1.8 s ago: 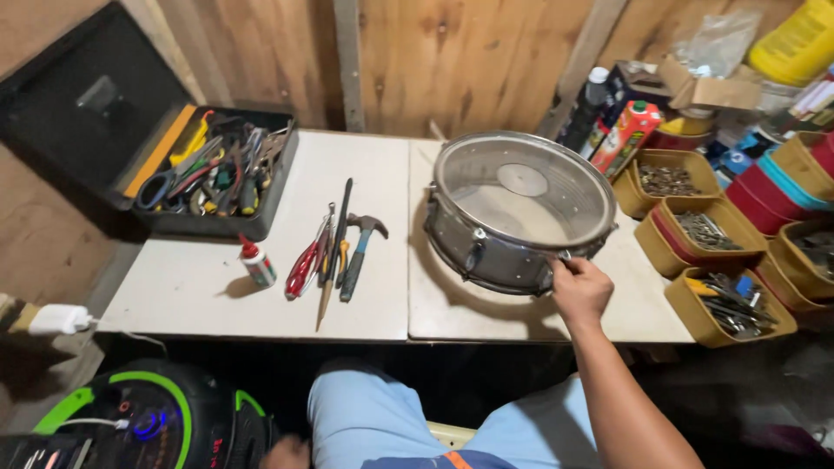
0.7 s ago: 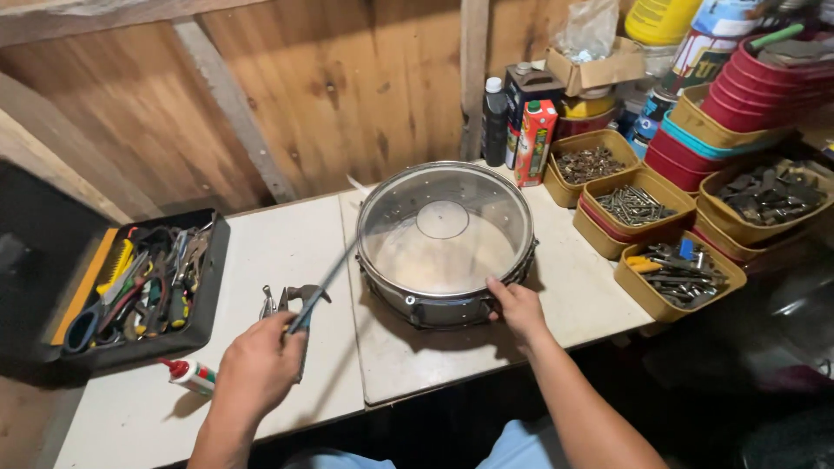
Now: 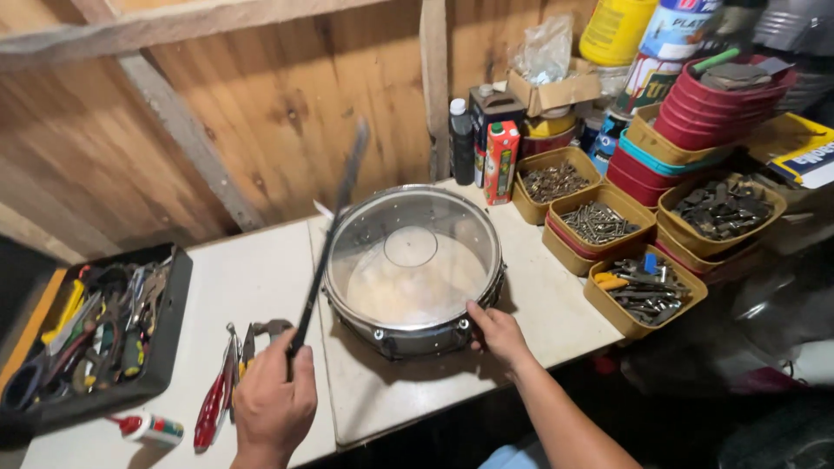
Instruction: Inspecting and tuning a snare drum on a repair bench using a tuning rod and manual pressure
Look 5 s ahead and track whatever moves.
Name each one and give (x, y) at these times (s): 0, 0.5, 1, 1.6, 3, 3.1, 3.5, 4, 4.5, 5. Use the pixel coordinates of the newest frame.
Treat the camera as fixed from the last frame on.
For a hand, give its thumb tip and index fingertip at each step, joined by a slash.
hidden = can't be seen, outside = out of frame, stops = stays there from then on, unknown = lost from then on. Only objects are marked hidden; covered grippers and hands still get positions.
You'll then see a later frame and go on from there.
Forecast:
metal snare drum with clear head: (413, 270) (415, 270) (415, 268) (418, 272) (413, 272) (415, 272) (416, 271) (416, 274) (425, 270) (424, 286)
black drumstick rod: (322, 267) (341, 273) (266, 265) (243, 206) (282, 268) (255, 268) (272, 264) (292, 259) (308, 260) (321, 357)
left hand: (304, 352)/(293, 329) (325, 350)/(316, 331) (271, 283)/(272, 293) (235, 275)/(224, 268) (246, 295)/(248, 283) (240, 288)/(239, 273) (256, 306)/(247, 291) (261, 301)/(258, 289) (248, 315)/(250, 295) (355, 411)/(366, 425)
right hand: (468, 303)/(477, 328) (465, 297)/(475, 323) (471, 267)/(469, 285) (474, 274)/(473, 291) (468, 279)/(471, 294) (470, 280)/(473, 296) (471, 280)/(473, 295) (471, 280)/(472, 299) (475, 276)/(492, 302) (478, 313)/(501, 338)

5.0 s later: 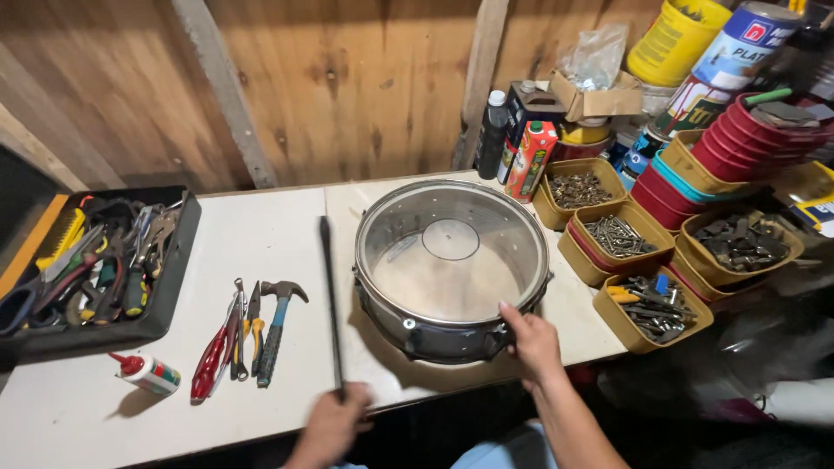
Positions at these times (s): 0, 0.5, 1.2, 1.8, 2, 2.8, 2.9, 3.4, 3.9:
black drumstick rod: (334, 326) (355, 274) (357, 263) (256, 121) (141, 116) (319, 269) (314, 204) (267, 278) (282, 296)
left hand: (364, 384)/(372, 399) (416, 331)/(432, 328) (414, 325)/(423, 330) (224, 239)/(199, 202) (158, 201)/(124, 162) (307, 301)/(293, 300) (285, 276)/(278, 270) (256, 343)/(245, 326) (265, 366)/(251, 348)
right hand: (503, 304)/(523, 332) (488, 336)/(483, 361) (497, 338)/(483, 335) (507, 329)/(501, 336) (505, 328)/(500, 334) (536, 317)/(501, 319) (536, 318)/(503, 322) (514, 324)/(499, 318) (515, 325)/(505, 316)

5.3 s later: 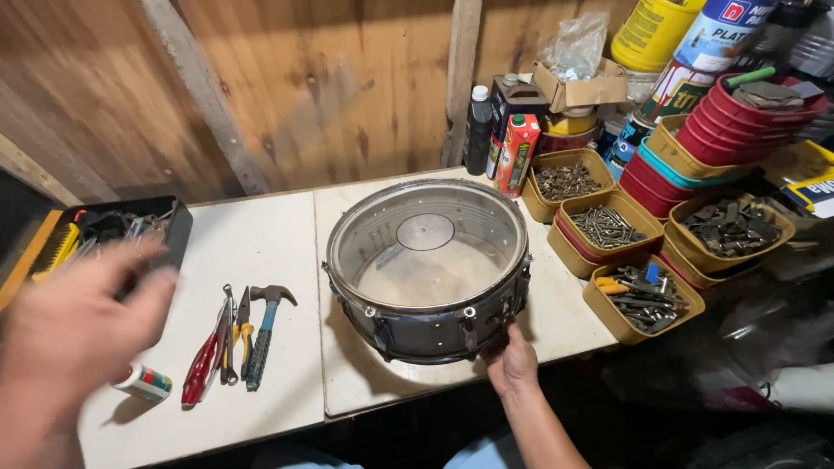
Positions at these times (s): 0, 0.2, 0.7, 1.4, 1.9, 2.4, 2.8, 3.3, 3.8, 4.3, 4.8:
metal snare drum with clear head: (427, 270) (429, 270) (430, 272) (430, 273) (433, 274) (430, 274) (424, 253) (418, 230) (415, 208) (400, 209) (397, 211)
black drumstick rod: (215, 202) (55, 140) (146, 178) (235, 215) (272, 205) (312, 222) (315, 168) (295, 162) (292, 189) (248, 223) (257, 253)
left hand: (168, 278)/(156, 244) (114, 196)/(122, 197) (265, 248)/(251, 291) (242, 238)/(229, 221) (272, 280)/(266, 280) (291, 294)/(284, 277) (293, 228)/(292, 215) (271, 196)/(261, 184) (251, 235)/(251, 223) (252, 253)/(239, 237) (238, 277)/(246, 267)
right hand: (507, 318)/(498, 313) (508, 319)/(500, 314) (508, 320)/(502, 313) (507, 320)/(500, 313) (509, 324)/(502, 313) (521, 319)/(511, 315) (505, 289)/(497, 295) (481, 238)/(489, 266) (475, 210)/(479, 237) (455, 197)/(451, 224) (455, 198)/(449, 222)

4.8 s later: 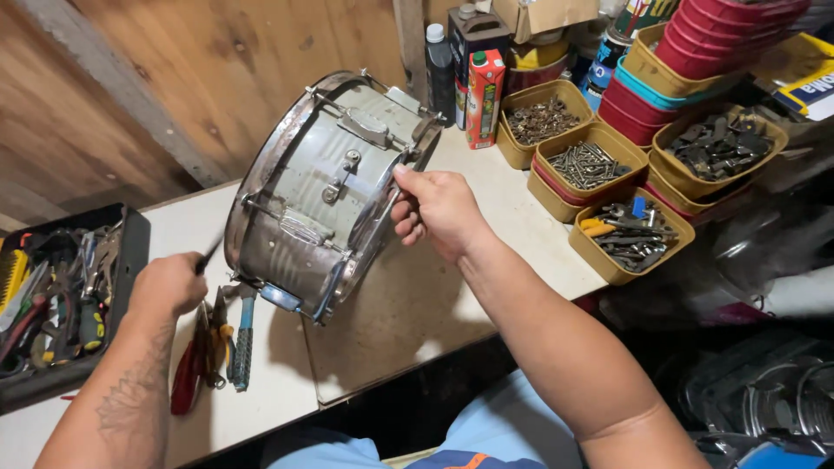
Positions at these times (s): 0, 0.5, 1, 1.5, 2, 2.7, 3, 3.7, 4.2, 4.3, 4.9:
metal snare drum with clear head: (332, 194) (327, 201) (333, 208) (341, 259) (314, 292) (433, 286) (427, 283) (431, 286) (435, 290) stops
black drumstick rod: (208, 255) (124, 145) (424, 137) (447, 202) (262, 271) (283, 251) (296, 256) (328, 313) (299, 314) (301, 318) (296, 324)
left hand: (191, 285)/(200, 272) (167, 210)/(162, 204) (384, 201)/(340, 143) (331, 238)/(323, 197) (259, 311)/(231, 321) (321, 327)/(316, 306) (329, 330)/(320, 312) (340, 389)/(340, 375) (314, 389)/(313, 377) (315, 390)/(313, 378) (302, 396)/(300, 385)
right hand: (396, 168)/(394, 197) (377, 207)/(369, 233) (309, 285)/(307, 315) (471, 272)/(443, 283) (436, 276)/(430, 261) (492, 399)/(485, 380) (462, 425)/(454, 402) (546, 326)/(515, 315) (537, 332)/(508, 329) (542, 338)/(512, 333) (535, 343)/(517, 340)

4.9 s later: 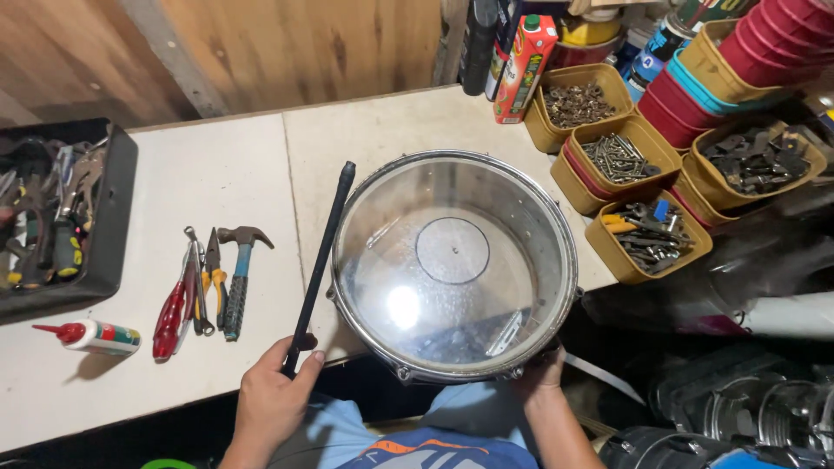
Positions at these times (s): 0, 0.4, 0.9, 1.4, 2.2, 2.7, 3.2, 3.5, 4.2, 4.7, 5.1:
metal snare drum with clear head: (453, 266) (454, 264) (451, 264) (451, 265) (450, 272) (453, 266) (442, 266) (438, 262) (436, 262) (411, 229) (422, 239)
black drumstick rod: (315, 280) (311, 280) (313, 284) (278, 257) (297, 220) (308, 197) (283, 193) (252, 192) (150, 188) (231, 125) (205, 131)
left hand: (317, 356)/(314, 344) (296, 353)/(282, 335) (289, 354)/(280, 335) (202, 336)/(194, 295) (217, 310)/(232, 287) (241, 318)/(231, 275) (222, 259)/(215, 269) (199, 262)/(220, 249) (169, 208)/(145, 185) (177, 184)/(168, 161) (131, 186)/(120, 159)
right hand: (548, 330)/(530, 324) (549, 324)/(531, 320) (545, 323)/(532, 321) (552, 322)/(530, 310) (551, 320)/(527, 306) (551, 314)/(526, 301) (550, 320)/(528, 306) (545, 318)/(531, 310) (541, 313)/(526, 307) (521, 263)/(514, 262) (530, 280)/(525, 284)

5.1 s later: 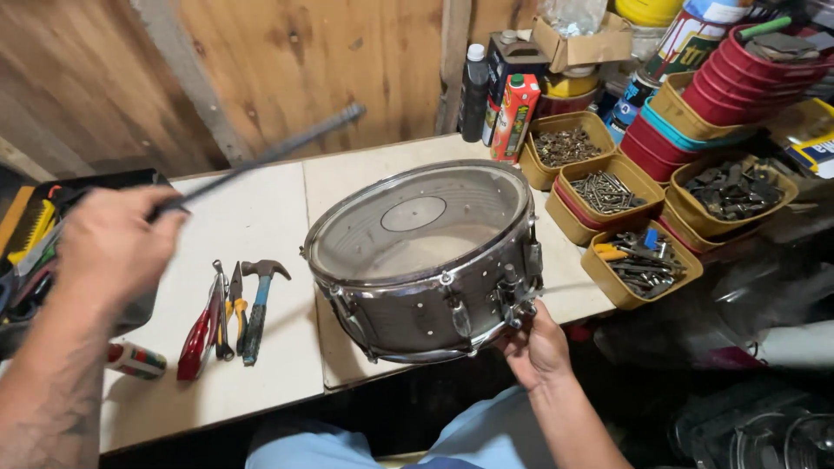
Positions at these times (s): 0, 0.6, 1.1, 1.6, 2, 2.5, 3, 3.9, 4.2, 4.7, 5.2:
metal snare drum with clear head: (422, 262) (418, 249) (416, 225) (414, 200) (418, 200) (420, 199) (427, 222) (426, 244) (426, 245) (423, 244) (451, 269)
black drumstick rod: (241, 169) (279, 147) (224, 112) (285, 137) (277, 122) (237, 109) (253, 122) (197, 118) (168, 115) (187, 199) (202, 261)
left hand: (180, 212)/(173, 192) (216, 184)/(213, 192) (193, 176)/(185, 167) (231, 171)/(224, 166) (236, 174)/(220, 178) (212, 170)/(205, 163) (215, 180)/(208, 169) (235, 224)/(233, 235) (211, 196)/(201, 206) (227, 240)/(233, 230) (204, 325)/(191, 305)
right hand: (521, 296)/(516, 300) (509, 280)/(510, 289) (516, 245)/(495, 250) (501, 210)/(488, 217) (502, 210)/(488, 215) (500, 209)/(488, 216) (513, 239)/(503, 242) (524, 279)/(517, 283) (524, 278)/(516, 281) (524, 280)/(517, 283) (529, 324)/(521, 315)

